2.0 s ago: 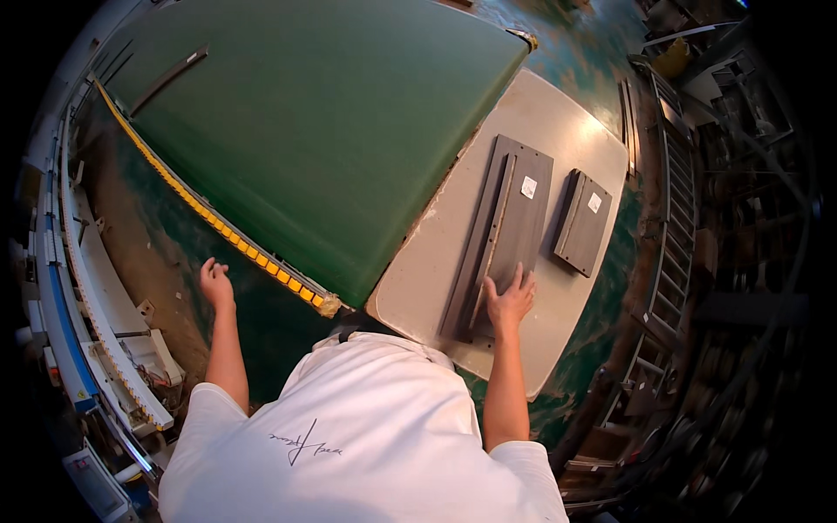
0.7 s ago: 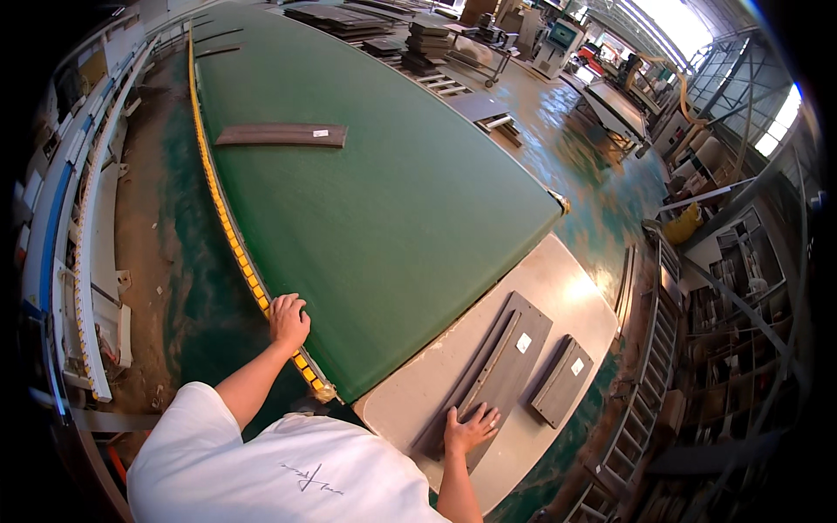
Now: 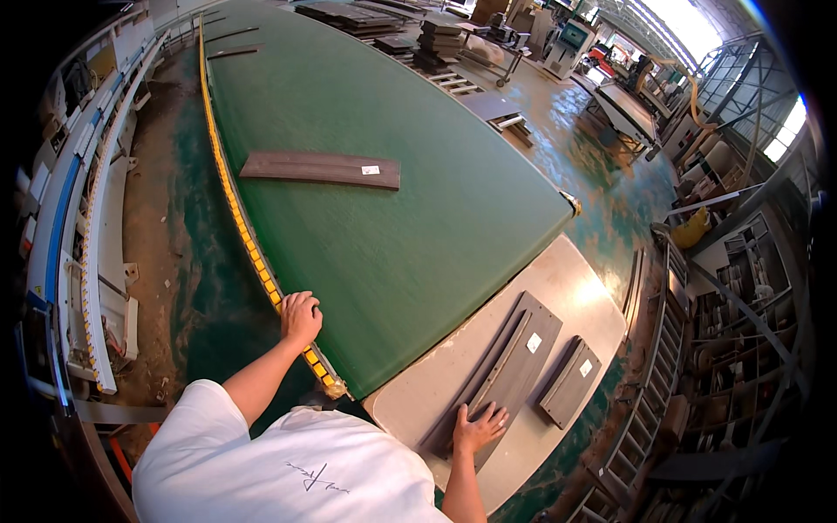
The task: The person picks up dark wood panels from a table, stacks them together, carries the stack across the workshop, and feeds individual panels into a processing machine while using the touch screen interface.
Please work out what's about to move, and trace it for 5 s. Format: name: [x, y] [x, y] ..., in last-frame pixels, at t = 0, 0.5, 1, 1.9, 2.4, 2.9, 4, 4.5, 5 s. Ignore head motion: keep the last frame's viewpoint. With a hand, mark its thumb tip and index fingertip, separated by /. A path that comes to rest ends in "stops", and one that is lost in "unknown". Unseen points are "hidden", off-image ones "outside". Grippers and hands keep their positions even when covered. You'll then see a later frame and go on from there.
long dark wood panel: [320, 169] [320, 169] [383, 255] [457, 357] [495, 387] [512, 376] stops
dark wood panel with end holes: [233, 52] [233, 52] [233, 52] [233, 52] [233, 52] [233, 52] [233, 52] [233, 52] [302, 187]
left hand: [315, 308]/[315, 303] [317, 308]/[317, 303] [309, 260]/[303, 247] [366, 347]/[357, 335] [414, 431]/[411, 426] [381, 371]/[382, 371] [327, 325]/[328, 325] [289, 240]/[287, 229] [285, 207]/[286, 180]

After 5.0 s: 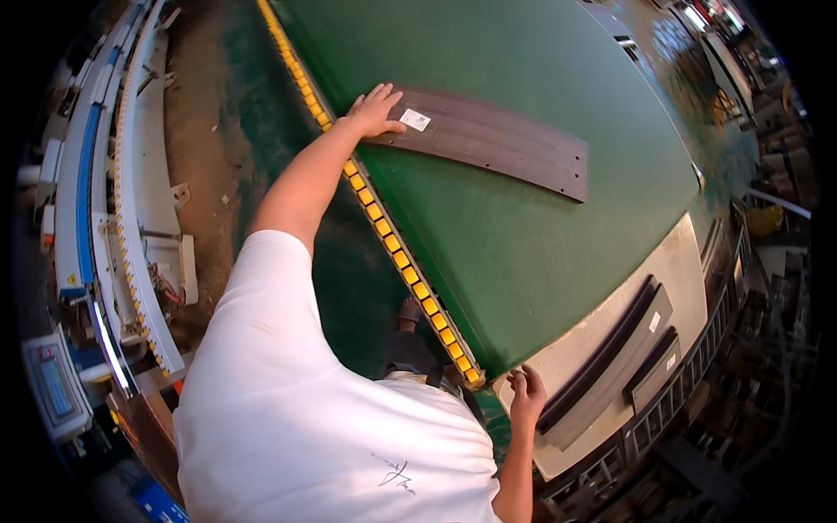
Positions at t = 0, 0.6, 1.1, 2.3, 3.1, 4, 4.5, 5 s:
dark wood panel with end holes: [477, 137] [566, 273] [623, 353] [617, 367] [628, 372] hidden hidden hidden
extra-long dark wood panel: outside outside outside outside [579, 264] [642, 406] [640, 383] [631, 368]
left hand: [399, 128]/[397, 90] [471, 250]/[461, 202] [534, 363]/[535, 345] [562, 365]/[563, 352] [487, 275]/[476, 240] [478, 286]/[477, 281] [449, 286]/[450, 281] [448, 279]/[449, 274]
right hand: [521, 373]/[522, 364] [520, 251]/[540, 250] [588, 352]/[571, 360] [581, 418]/[586, 419] [519, 273]/[552, 270] [600, 408]/[613, 406] [586, 378]/[617, 374] [593, 373]/[621, 372]

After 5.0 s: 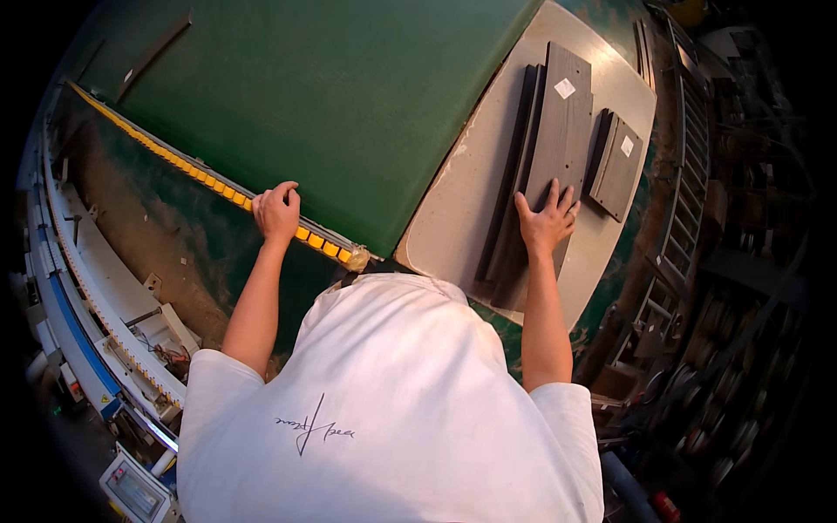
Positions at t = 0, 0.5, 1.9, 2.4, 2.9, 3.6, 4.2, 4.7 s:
grooved dark wood panel: [153, 58] [153, 58] [153, 58] [304, 100] [437, 163] [559, 176] [564, 163] [569, 141]
left hand: [292, 190]/[293, 185] [292, 190]/[293, 189] [243, 146]/[226, 133] [259, 141]/[243, 112] [406, 234]/[393, 214] [500, 203]/[494, 191] [290, 184]/[292, 178] [298, 190]/[300, 187]
right hand: [520, 197]/[556, 180] [522, 205]/[558, 191] [531, 205]/[553, 191] [417, 175]/[428, 167] [464, 162]/[484, 161] [553, 192]/[583, 176] [518, 199]/[560, 176] [523, 200]/[565, 179]

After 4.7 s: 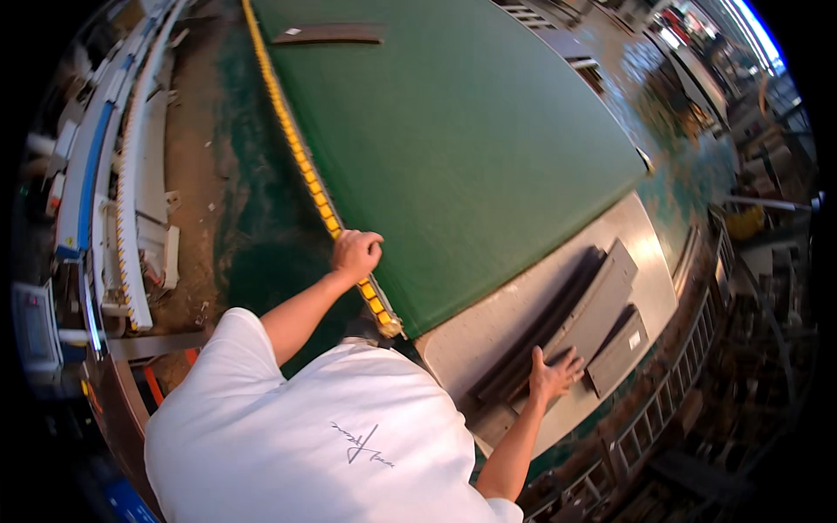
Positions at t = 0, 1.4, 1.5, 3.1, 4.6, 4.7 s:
grooved dark wood panel: [330, 35] [367, 98] [370, 101] [584, 334] stops
left hand: [374, 242]/[377, 240] [337, 134]/[332, 118] [337, 136]/[333, 120] [376, 248]/[377, 244] stops
right hand: [535, 350]/[574, 347] [531, 362]/[565, 357] [530, 360]/[564, 356] [553, 347]/[588, 344] [545, 345]/[574, 336] [540, 351]/[567, 340]

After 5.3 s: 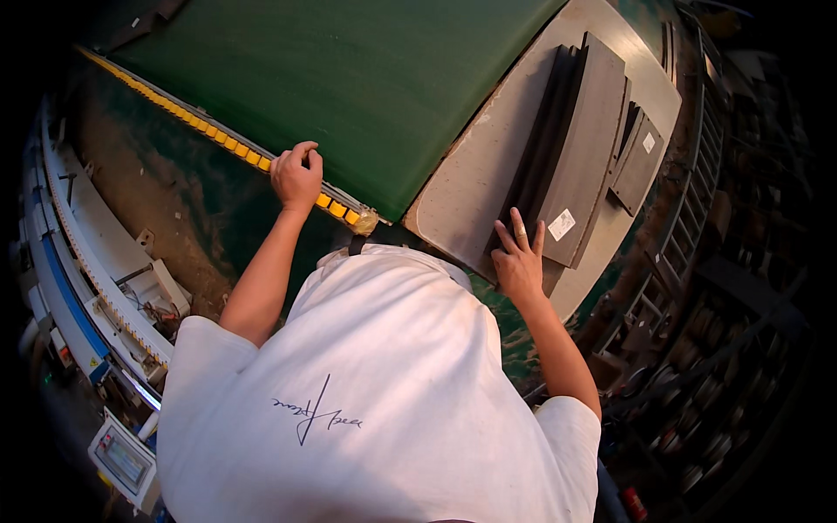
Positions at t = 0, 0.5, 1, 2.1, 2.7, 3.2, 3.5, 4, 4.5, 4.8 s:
wide dark wood panel with holes: [170, 8] [170, 8] [170, 8] [170, 8] outside [607, 146] [606, 167] [615, 174] stops
short grooved dark wood panel: [131, 30] [131, 30] [131, 30] [226, 45] [268, 42] [329, 61] [390, 85] [585, 173] [563, 170] [567, 167]
small stack of short dark panels: [637, 161] [637, 161] [637, 161] [637, 161] [637, 161] [637, 161] [637, 161] [627, 156] [617, 194] [601, 250]
left hand: [313, 150]/[314, 145] [317, 153]/[318, 148] [318, 150]/[319, 147] [242, 65]/[221, 73] [248, 46]/[240, 38] [297, 42]/[285, 35] [343, 49]/[347, 48] [547, 118]/[524, 98] [565, 147]/[509, 118] [572, 151]/[529, 110]
right hand: [499, 257]/[500, 257] [609, 341]/[609, 345] [578, 195]/[582, 185] [507, 67]/[518, 76] [548, 85]/[549, 91] [632, 173]/[634, 171] [606, 163]/[622, 157] [624, 164]/[640, 170] [614, 214]/[632, 211] [604, 270]/[602, 260]

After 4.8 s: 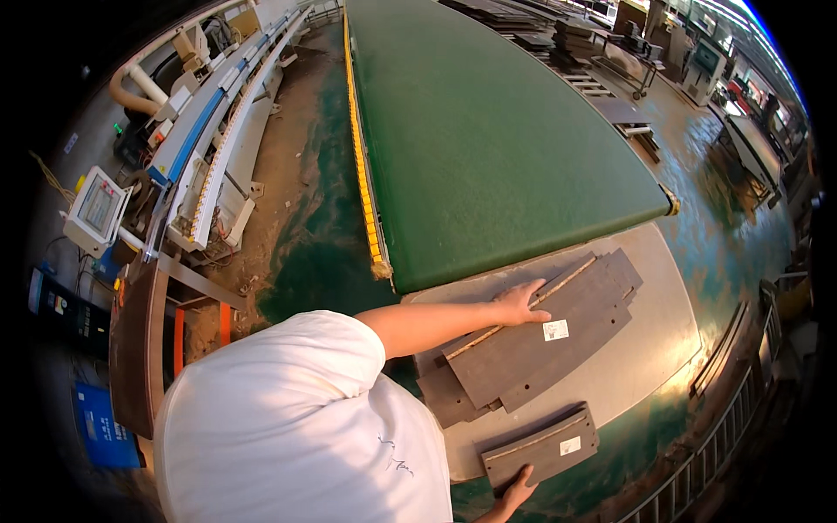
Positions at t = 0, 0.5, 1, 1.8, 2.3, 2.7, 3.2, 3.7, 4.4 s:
short grooved dark wood panel: [539, 329] [543, 338] [543, 338] [484, 376] [533, 425] [569, 465] [614, 372] [628, 397] [723, 308]
small stack of short dark panels: [540, 448] [552, 435] [562, 327] [560, 327] [585, 366] [599, 381] [635, 447] [675, 432] [751, 348]
stack of long dark wood panels: [530, 340] [530, 340] [530, 340] [530, 352] [561, 393] [590, 398] [614, 415] [655, 416] [734, 329]
left hand: [550, 320]/[539, 284] [557, 325]/[557, 287] [517, 306]/[521, 305] [472, 334]/[485, 351] [510, 411]/[520, 416] [542, 449]/[544, 447] [592, 413]/[599, 420] [624, 405]/[641, 394] [725, 291]/[730, 289]
right hand: [531, 467]/[538, 466] [537, 463]/[541, 458] [574, 368]/[576, 381] [452, 425]/[453, 420] [554, 465]/[545, 461] [580, 465]/[578, 460] [647, 468]/[640, 466] [690, 424]/[684, 424] [754, 366]/[748, 364]

